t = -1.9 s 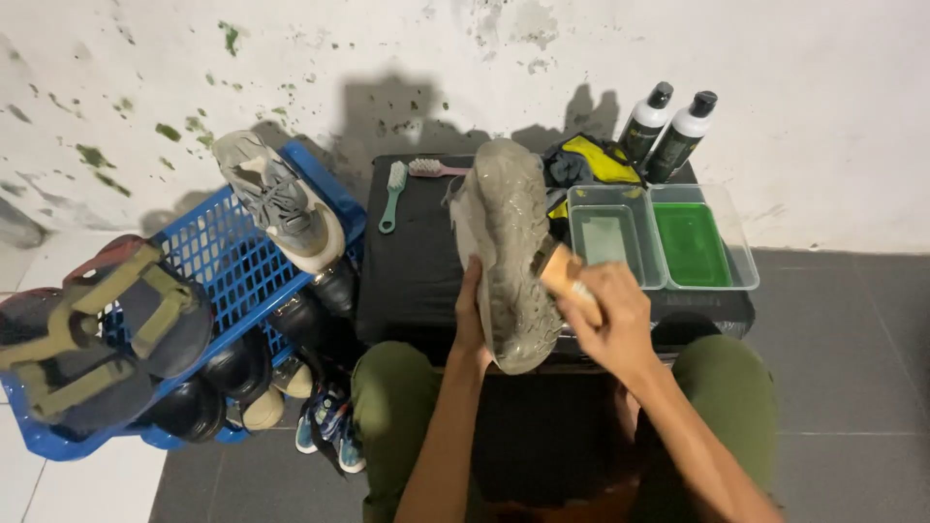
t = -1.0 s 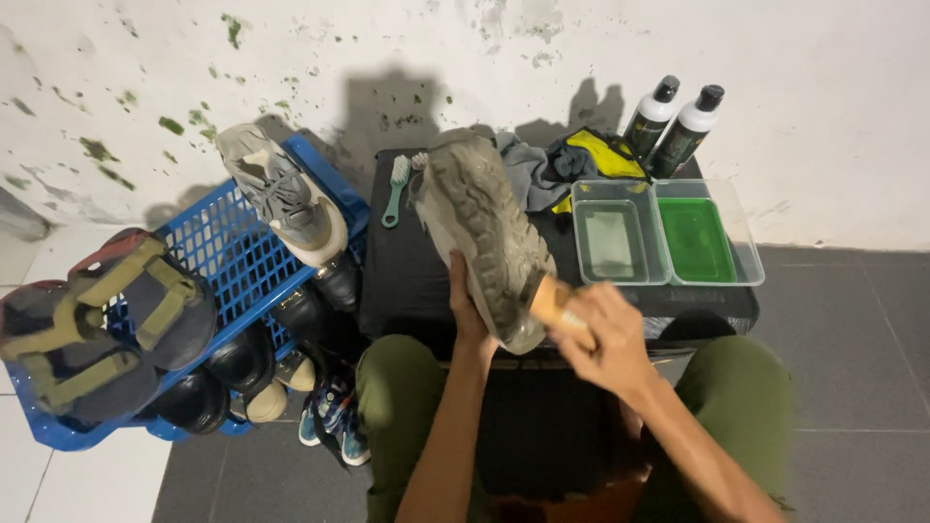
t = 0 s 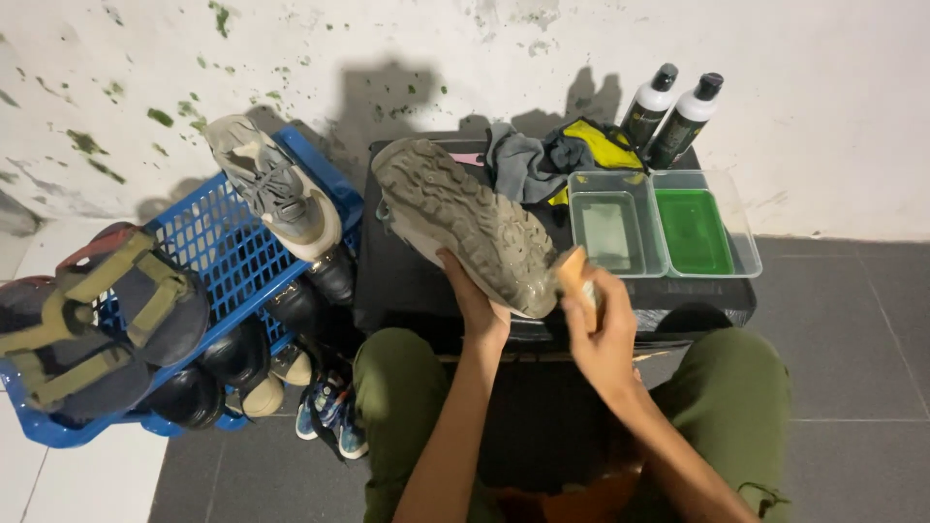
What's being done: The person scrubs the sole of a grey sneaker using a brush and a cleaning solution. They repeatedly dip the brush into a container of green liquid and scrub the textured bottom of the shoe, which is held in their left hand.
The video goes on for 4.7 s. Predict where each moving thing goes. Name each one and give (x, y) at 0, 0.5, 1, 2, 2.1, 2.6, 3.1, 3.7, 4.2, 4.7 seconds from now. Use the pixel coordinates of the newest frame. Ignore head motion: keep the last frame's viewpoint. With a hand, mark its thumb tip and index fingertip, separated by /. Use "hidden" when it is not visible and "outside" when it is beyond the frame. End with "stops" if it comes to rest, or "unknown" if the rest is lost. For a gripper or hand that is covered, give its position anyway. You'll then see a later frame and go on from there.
grey sneaker with textured sole: (465, 228) (450, 226) (448, 229) (449, 235) (447, 238) (441, 235) (440, 234) (435, 241) (436, 238) (458, 233)
wooden scrub brush: (578, 285) (552, 317) (557, 313) (566, 294) (559, 298) (559, 295) (565, 291) (563, 290) (569, 285) (583, 276)
left hand: (433, 240)/(461, 222) (420, 247)/(452, 227) (412, 242)/(444, 229) (416, 250)/(444, 234) (416, 252)/(442, 237) (430, 251)/(420, 268) (442, 258)/(420, 273) (435, 256)/(419, 277) (432, 258)/(418, 270) (483, 270)/(460, 291)
right hand: (566, 299)/(586, 273) (541, 338)/(556, 315) (544, 333)/(562, 310) (551, 312)/(574, 291) (550, 314)/(572, 293) (556, 307)/(578, 288) (566, 297)/(575, 285) (587, 278)/(572, 269) (599, 272)/(574, 262) (593, 285)/(600, 250)

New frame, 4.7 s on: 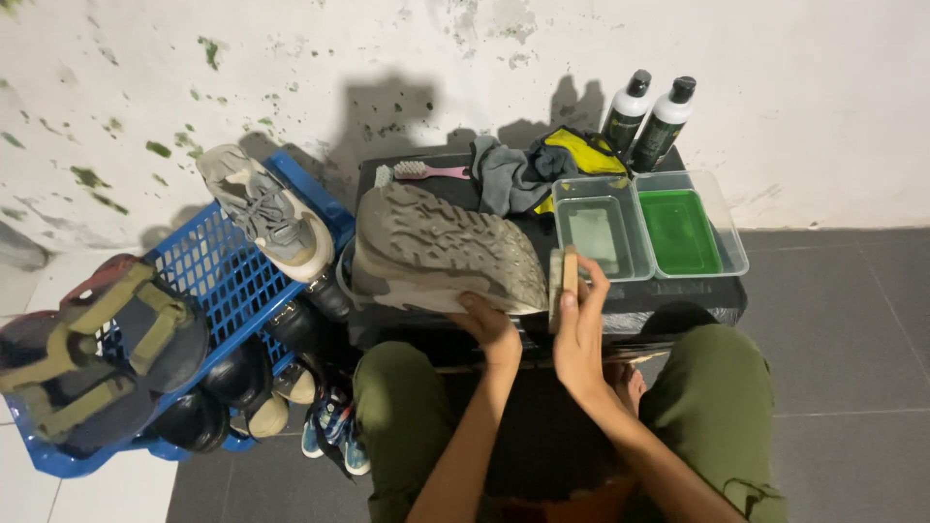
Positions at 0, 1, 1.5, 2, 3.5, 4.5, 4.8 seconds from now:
grey sneaker with textured sole: (443, 251) (453, 261) (480, 257) (491, 253) (529, 262) (533, 276) (532, 277)
wooden scrub brush: (562, 288) (558, 290) (563, 290) (565, 286) (557, 289) (569, 224) (576, 233)
left hand: (468, 287)/(450, 307) (486, 304)/(485, 302) (521, 306)/(475, 292) (527, 298)/(475, 290) (485, 258)/(487, 249) (507, 259)/(497, 238) (506, 260)/(498, 239)
right hand: (572, 295)/(578, 261) (568, 295)/(572, 260) (576, 293)/(577, 256) (578, 288)/(575, 255) (564, 297)/(547, 275) (573, 246)/(546, 210) (580, 260)/(557, 228)

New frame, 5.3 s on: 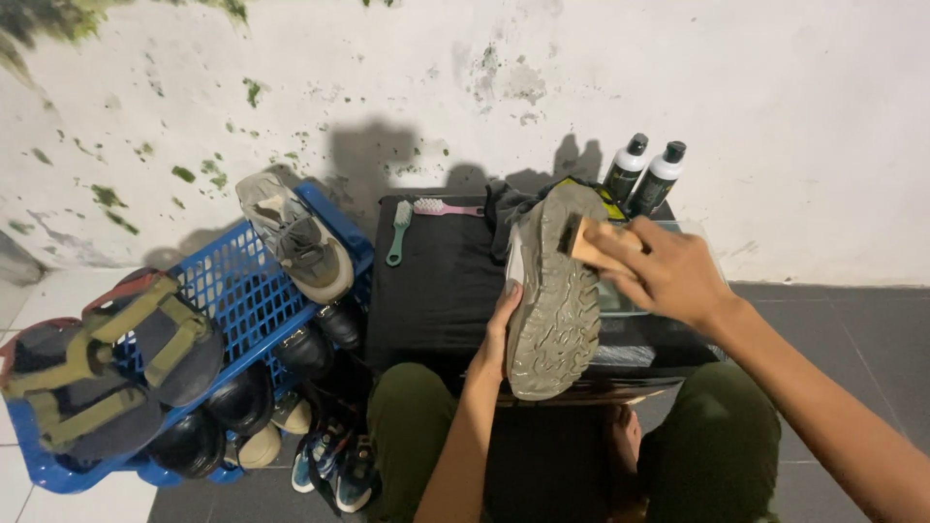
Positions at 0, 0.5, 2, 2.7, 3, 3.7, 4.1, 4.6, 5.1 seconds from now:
grey sneaker with textured sole: (555, 291) (537, 282) (494, 262) (481, 263) (483, 263) (488, 266) (497, 268) (530, 288) (539, 305)
wooden scrub brush: (602, 247) (580, 324) (586, 306) (572, 317) (577, 315) (568, 325) (559, 344) (581, 327) (594, 333)
left hand: (527, 275)/(520, 274) (500, 276)/(535, 270) (500, 259)/(481, 250) (466, 277)/(470, 267) (468, 277)/(466, 267) (472, 276)/(463, 265) (476, 277)/(483, 263) (496, 261)/(510, 271) (504, 273)/(524, 292)
right hand: (605, 272)/(593, 239) (590, 348)/(569, 328) (589, 324)/(594, 288) (571, 336)/(576, 303) (575, 332)/(579, 299) (570, 348)/(573, 309) (556, 371)/(552, 336) (581, 347)/(578, 317) (601, 357)/(586, 337)

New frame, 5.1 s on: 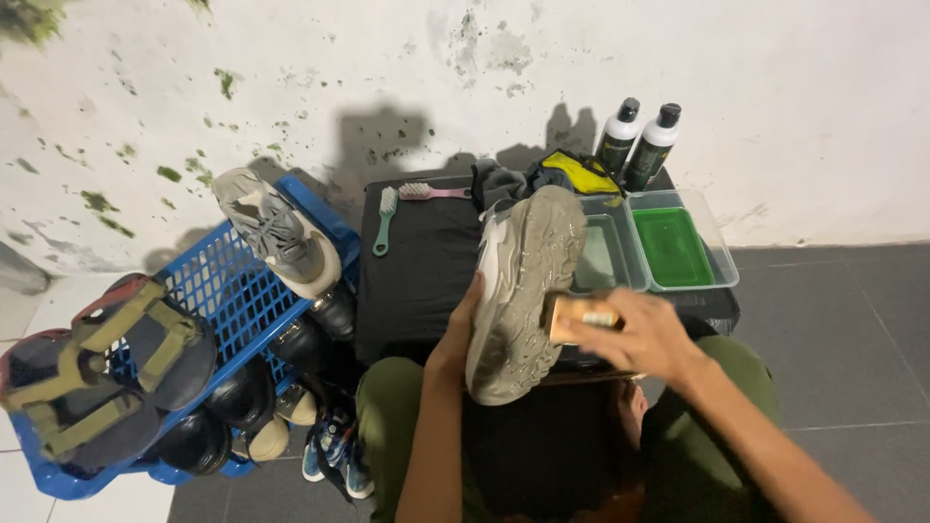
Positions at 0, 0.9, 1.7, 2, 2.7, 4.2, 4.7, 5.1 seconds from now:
grey sneaker with textured sole: (523, 293) (525, 298) (517, 298) (518, 298) (524, 302) (507, 281) (508, 272) (491, 266)
wooden scrub brush: (583, 320) (583, 317) (599, 262) (590, 276) (597, 218) (544, 290) (568, 300) (551, 337)
left hand: (482, 263)/(510, 279) (484, 272)/(532, 284) (473, 278)/(524, 286) (471, 277)/(525, 286) (476, 277)/(529, 294) (470, 271)/(471, 246) (472, 257)/(500, 249) (445, 269)/(485, 242)
right hand: (591, 345)/(574, 324) (595, 338)/(574, 324) (597, 298)/(593, 268) (588, 304)/(574, 281) (592, 251)/(584, 214) (538, 317)/(531, 295) (559, 326)/(556, 300) (547, 351)/(528, 341)

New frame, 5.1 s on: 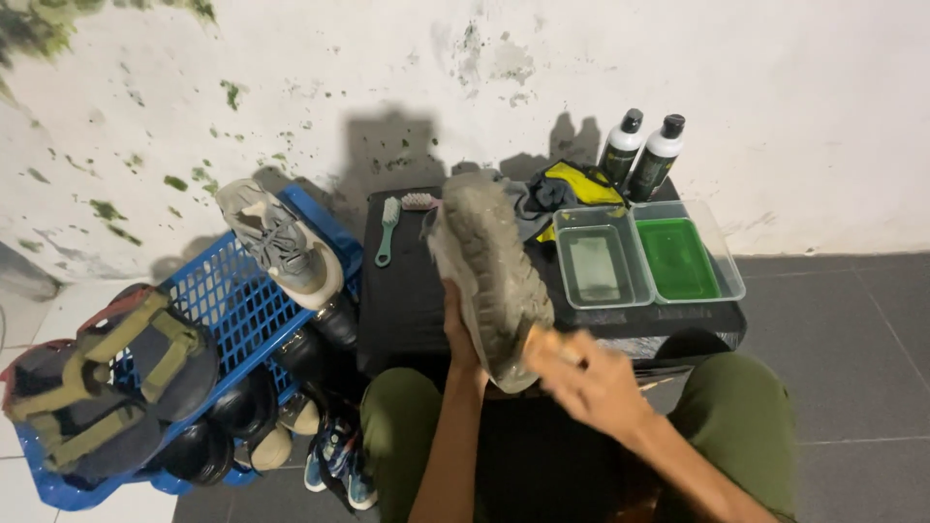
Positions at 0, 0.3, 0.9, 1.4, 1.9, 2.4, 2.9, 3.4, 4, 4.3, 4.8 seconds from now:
grey sneaker with textured sole: (493, 279) (476, 272) (459, 268) (464, 272) (494, 276) (530, 306) (527, 310) (521, 304) (534, 310) (536, 310) (520, 306)
wooden scrub brush: (552, 352) (562, 332) (574, 312) (556, 353) (569, 319) (560, 377) (579, 301) (566, 341) (599, 284) (602, 268) (576, 230)
left hand: (446, 282)/(486, 254) (436, 289)/(483, 258) (422, 282)/(449, 270) (427, 286)/(450, 279) (468, 272)/(461, 255) (493, 297)/(478, 272) (504, 295)/(482, 274) (503, 298)/(474, 271) (512, 295)/(494, 271) (500, 292)/(491, 272) (488, 272)/(483, 255)
right hand: (549, 366)/(529, 357) (562, 358)/(564, 339) (573, 332)/(569, 296) (553, 378)/(546, 345) (573, 345)/(567, 310) (556, 401)/(542, 384) (579, 321)/(567, 305) (573, 357)/(550, 349) (598, 308)/(587, 288) (592, 289)/(602, 280) (579, 254)/(577, 207)

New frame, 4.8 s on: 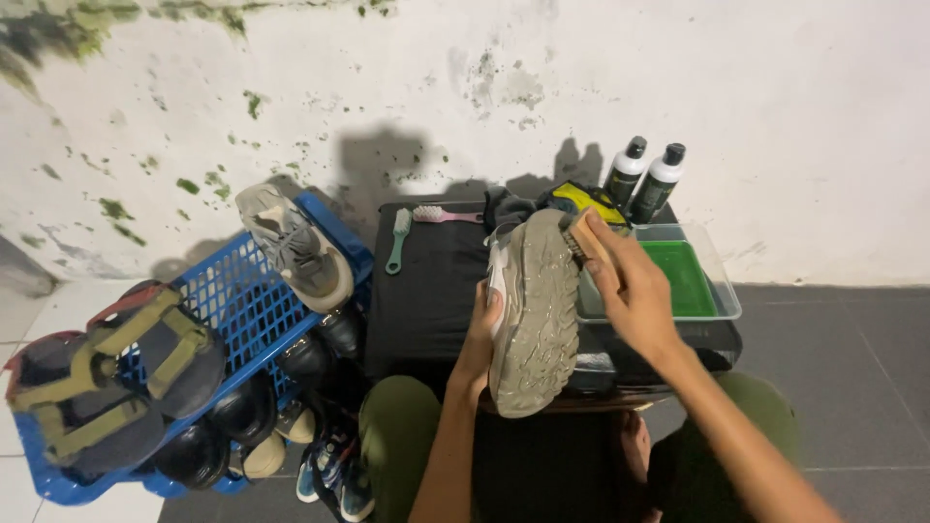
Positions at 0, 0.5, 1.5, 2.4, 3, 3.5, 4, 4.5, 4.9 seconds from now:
grey sneaker with textured sole: (535, 311) (519, 299) (505, 302) stops
wooden scrub brush: (589, 243) (564, 262) (568, 281) (534, 317) (526, 331) (550, 313) (541, 318) (537, 318) (550, 317)
left hand: (509, 276)/(498, 263) (500, 269)/(488, 250) (493, 288)/(468, 263) stops
right hand: (590, 265)/(590, 221) (574, 266)/(575, 232) (567, 298)/(567, 257) (538, 343)/(539, 317) (529, 359)/(531, 332) (550, 345)/(555, 318) (541, 347)/(545, 322) (537, 349)/(542, 322) (548, 343)/(551, 314)

